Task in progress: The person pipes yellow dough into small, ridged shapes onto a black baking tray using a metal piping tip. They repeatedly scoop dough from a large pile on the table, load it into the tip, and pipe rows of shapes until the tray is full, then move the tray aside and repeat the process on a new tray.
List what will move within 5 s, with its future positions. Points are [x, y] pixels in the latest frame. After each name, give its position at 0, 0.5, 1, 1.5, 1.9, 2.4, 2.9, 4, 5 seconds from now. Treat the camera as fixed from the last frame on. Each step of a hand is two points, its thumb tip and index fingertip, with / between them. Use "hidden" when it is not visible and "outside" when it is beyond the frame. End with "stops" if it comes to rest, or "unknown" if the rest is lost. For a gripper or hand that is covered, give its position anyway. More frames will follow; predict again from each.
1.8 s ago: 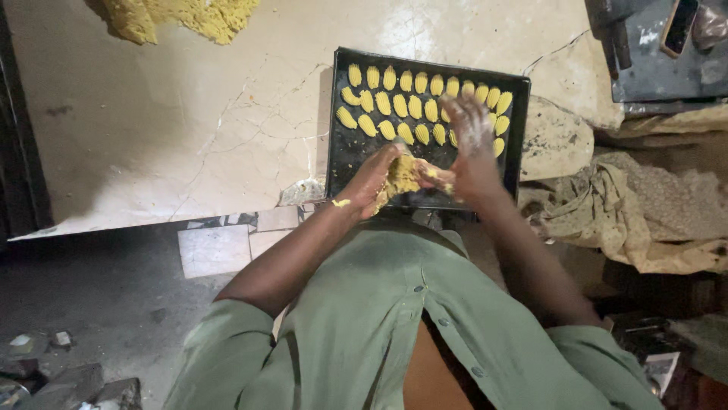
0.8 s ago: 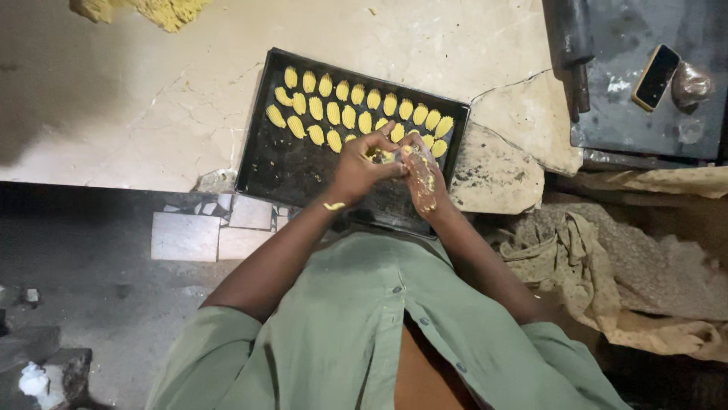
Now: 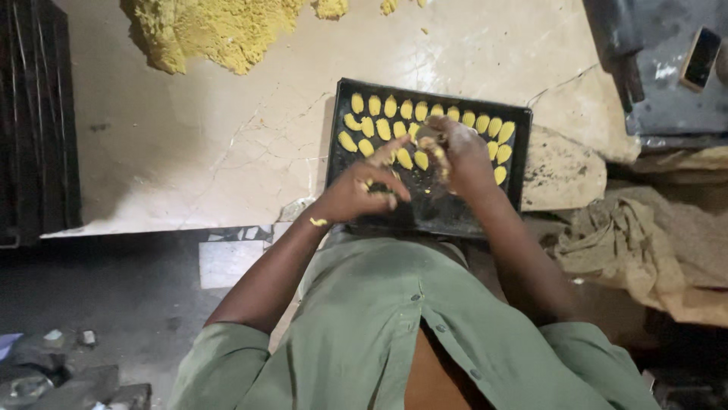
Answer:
metal piping tip: [429, 136] [436, 136] [402, 152] [391, 149] [384, 153] [362, 182] [391, 124] [406, 202] hidden
small handful of yellow dough: [417, 154] [384, 143] [393, 142] hidden hidden hidden hidden hidden hidden
left hand: [392, 202]/[403, 195] [338, 118]/[400, 123] [384, 176]/[412, 116] [335, 135]/[355, 59] [269, 96]/[303, 37] [260, 115]/[283, 47] [346, 147]/[391, 116] [400, 194]/[418, 195] [380, 182]/[395, 181]
right hand: [425, 150]/[432, 125] [456, 127]/[434, 129] [416, 144]/[406, 128] [378, 146]/[384, 151] [391, 128]/[390, 127] [359, 167]/[369, 157] [381, 137]/[399, 114] [412, 197]/[412, 191] [378, 181]/[380, 176]

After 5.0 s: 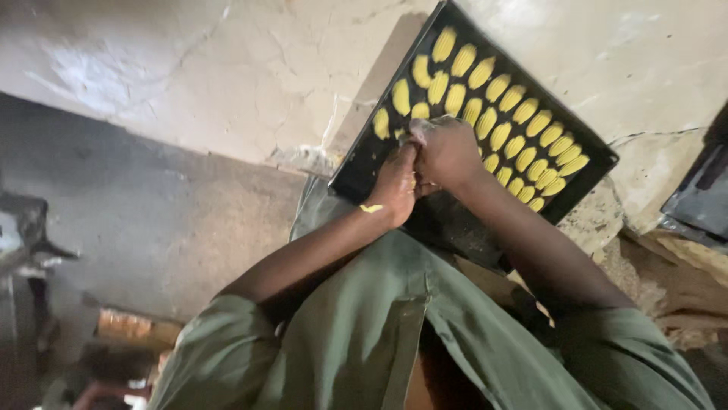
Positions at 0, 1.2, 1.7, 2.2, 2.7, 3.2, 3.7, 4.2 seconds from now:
metal piping tip: hidden hidden [457, 199] [421, 188] [241, 147] [210, 112] [225, 126] [213, 104]
left hand: [412, 144]/[427, 147] [424, 158]/[441, 165] [466, 211]/[452, 178] [429, 199]/[421, 171] [256, 153]/[262, 152] [230, 118]/[231, 111] [241, 130]/[242, 131] [237, 110]/[233, 107]
right hand: [411, 146]/[417, 142] [422, 158]/[430, 153] [500, 240]/[476, 192] [463, 213]/[443, 217] [326, 102]/[339, 80] outside unknown

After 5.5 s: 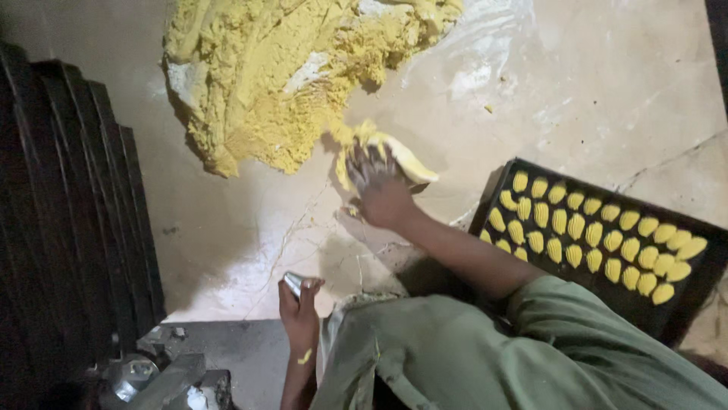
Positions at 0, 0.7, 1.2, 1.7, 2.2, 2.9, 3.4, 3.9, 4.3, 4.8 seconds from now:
metal piping tip: [295, 284] [254, 331] [243, 332] [231, 360] [246, 333] [269, 282] [304, 265] [263, 271] [243, 328] [263, 287]
large oblong lump of yellow dough: [381, 159] [348, 181] [363, 186] [356, 177] [358, 194] [424, 184] [522, 63] [395, 198] [311, 208] [413, 193]
left hand: [306, 282]/[306, 281] [266, 327]/[267, 327] [253, 330]/[254, 327] [243, 351]/[241, 342] [257, 332]/[259, 326] [281, 281]/[282, 280] [317, 262]/[317, 263] [276, 270]/[277, 269] [253, 325]/[256, 321] [275, 284]/[277, 284]
right hand: [347, 207]/[349, 155] [323, 169]/[313, 131] [332, 168]/[325, 162] [298, 210]/[293, 185] [301, 176]/[310, 137] [386, 197]/[403, 165] [504, 59]/[508, 42] [418, 209]/[441, 177] [289, 235]/[278, 200] [387, 215]/[403, 180]

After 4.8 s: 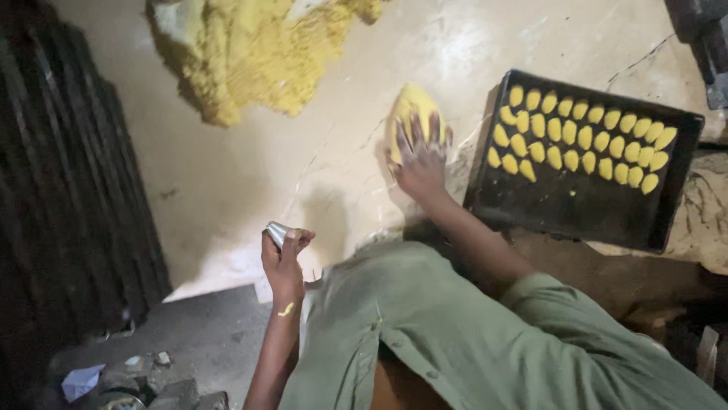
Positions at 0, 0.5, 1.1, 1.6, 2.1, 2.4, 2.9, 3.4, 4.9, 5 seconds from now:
metal piping tip: [278, 235] [314, 213] [268, 224] [268, 178] [433, 210] [524, 205] [590, 204] hidden [489, 186] [490, 194]
black baking tray with piped dough: [582, 159] [582, 159] [582, 159] [582, 159] [582, 159] [582, 159] [582, 159] [514, 154] [460, 160] [460, 160]
large oblong lump of yellow dough: [415, 123] [382, 125] [343, 127] [305, 226] [427, 279] [516, 269] [566, 260] [514, 291] [499, 242] [508, 250]
left hand: [291, 229]/[291, 232] [325, 207]/[323, 209] [271, 220]/[281, 217] [260, 178]/[279, 148] [434, 210]/[454, 207] [518, 209]/[539, 212] [584, 213]/[597, 222] [497, 234]/[522, 235] [491, 195]/[503, 190] [496, 197]/[508, 191]

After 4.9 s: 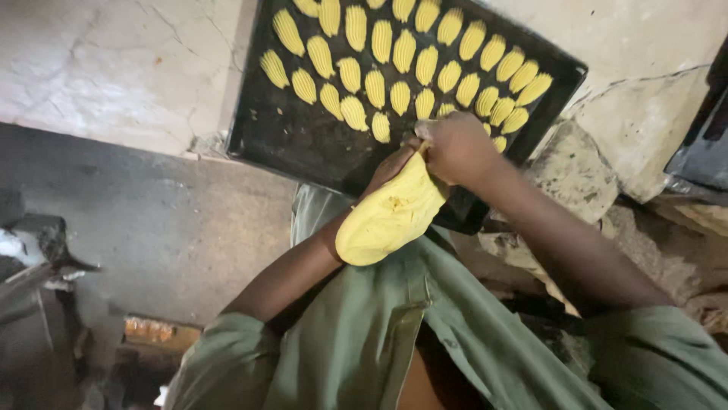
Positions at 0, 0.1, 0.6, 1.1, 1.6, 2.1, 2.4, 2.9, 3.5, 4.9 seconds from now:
metal piping tip: [416, 139] [412, 149] [434, 166] hidden hidden hidden [315, 122] [331, 130] [350, 139] hidden
large oblong lump of yellow dough: [391, 210] [395, 222] [411, 233] [420, 224] [434, 226] [404, 233] [333, 206] [316, 187] [361, 220] [439, 245]
left hand: [412, 152]/[427, 152] [416, 157]/[432, 157] [438, 169]/[454, 171] [455, 178]/[472, 184] [470, 182]/[487, 190] [425, 161]/[445, 161] [322, 132]/[343, 125] [309, 115]/[331, 106] [350, 140]/[373, 132] [440, 182]/[465, 177]
right hand: [419, 153]/[423, 143] [422, 147]/[424, 140] [450, 181]/[448, 168] [467, 195]/[470, 186] [480, 191]/[485, 192] [446, 198]/[436, 168] [352, 146]/[331, 103] [352, 128]/[339, 113] [368, 139]/[365, 127] [453, 182]/[448, 172]

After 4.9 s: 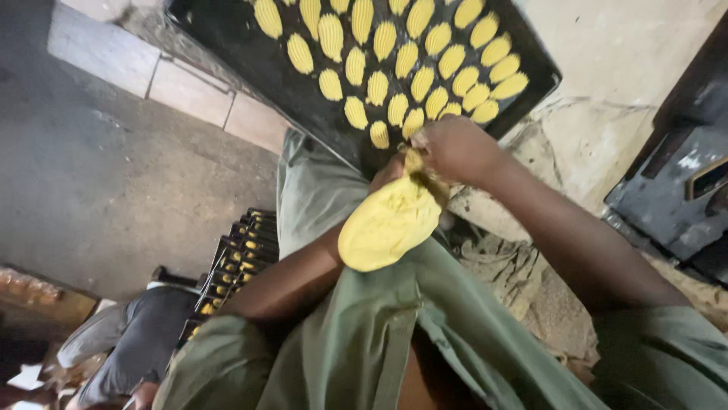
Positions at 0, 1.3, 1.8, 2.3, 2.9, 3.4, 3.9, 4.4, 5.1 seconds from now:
large oblong lump of yellow dough: [390, 221] [298, 174] [263, 130] [288, 153] [339, 187] [373, 215] [400, 231] [407, 243] [310, 164]
left hand: [405, 154]/[430, 156] [300, 95]/[342, 94] [246, 27]/[284, 18] [282, 60]/[318, 53] [333, 104]/[366, 99] [370, 135]/[398, 130] [398, 162]/[425, 158] [405, 171]/[431, 168] [318, 70]/[352, 73]
right hand: [417, 162]/[415, 151] [377, 149]/[360, 94] [306, 50]/[295, 35] [328, 86]/[321, 78] [361, 111]/[350, 98] [378, 137]/[374, 130] [406, 163]/[404, 155] [430, 175]/[421, 160] [369, 119]/[360, 68]

